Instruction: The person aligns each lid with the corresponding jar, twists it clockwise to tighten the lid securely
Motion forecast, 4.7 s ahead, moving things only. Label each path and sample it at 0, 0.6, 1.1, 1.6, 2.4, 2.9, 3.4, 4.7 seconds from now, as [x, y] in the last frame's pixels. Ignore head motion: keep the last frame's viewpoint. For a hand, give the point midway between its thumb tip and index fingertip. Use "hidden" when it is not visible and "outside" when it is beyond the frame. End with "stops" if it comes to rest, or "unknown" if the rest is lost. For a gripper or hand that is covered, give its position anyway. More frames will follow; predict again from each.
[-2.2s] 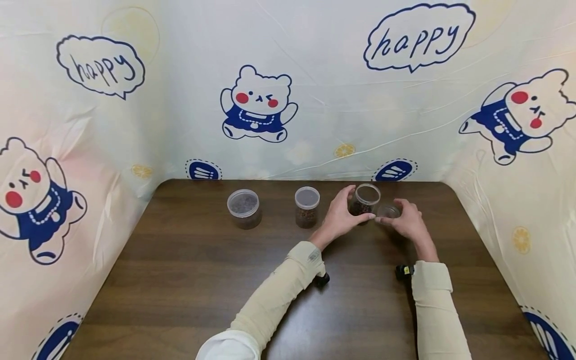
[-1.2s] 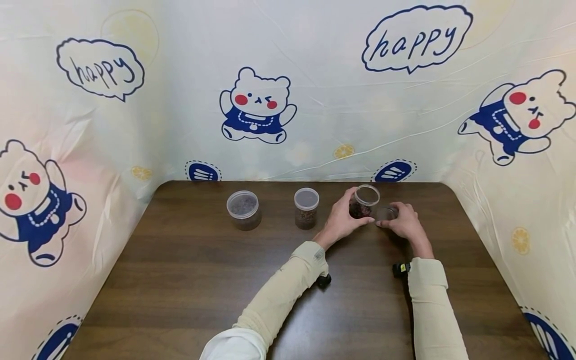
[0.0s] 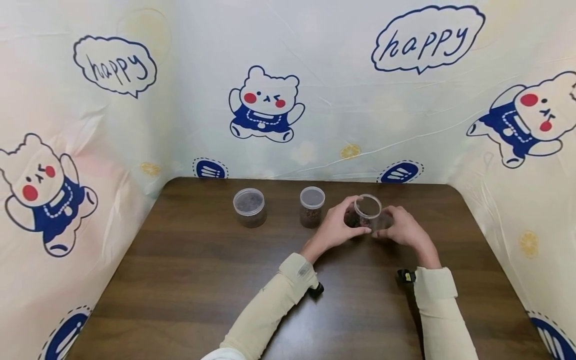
clear plastic jar with dark contents: [366, 213] [347, 232] [323, 244] [311, 245] stops
clear round plastic lid: [383, 222] [371, 232] [349, 247] [341, 254] [340, 256] [342, 256] [342, 254] [339, 235]
left hand: [359, 213] [340, 233] [318, 245] [308, 247] stops
right hand: [370, 223] [356, 231] [340, 248] [331, 256] [329, 258] [332, 258] [333, 253] [326, 238]

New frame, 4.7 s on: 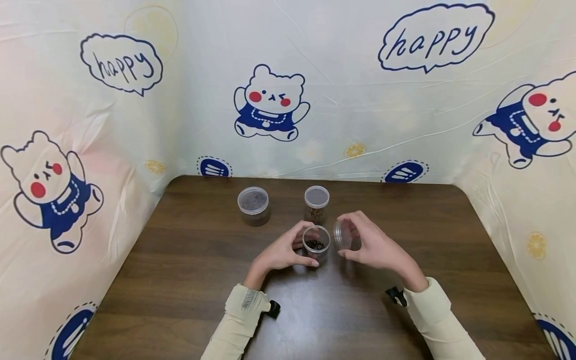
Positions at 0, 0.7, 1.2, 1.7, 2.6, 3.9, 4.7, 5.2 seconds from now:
clear round plastic lid: [344, 235] [322, 234] [317, 236] stops
right hand: [330, 238] [311, 237] [306, 240] stops

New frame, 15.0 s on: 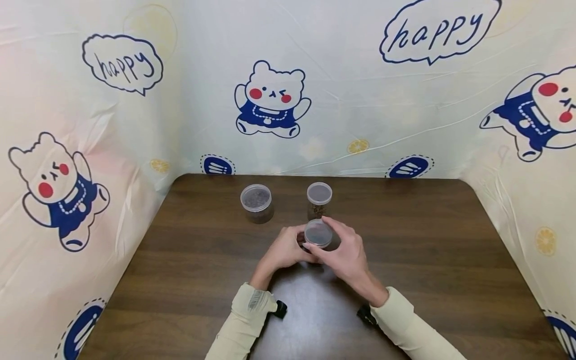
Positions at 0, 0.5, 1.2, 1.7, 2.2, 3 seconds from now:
clear plastic jar with dark contents: [318, 243] [318, 242] [317, 243] [328, 233] [354, 219] [380, 207]
clear round plastic lid: [318, 233] [318, 232] [318, 233] [329, 223] [356, 210] [382, 198]
left hand: [313, 246] [310, 244] [306, 242] [316, 232] [341, 221] [368, 206]
right hand: [306, 232] [307, 239] [312, 248] [322, 239] [347, 227] [374, 214]

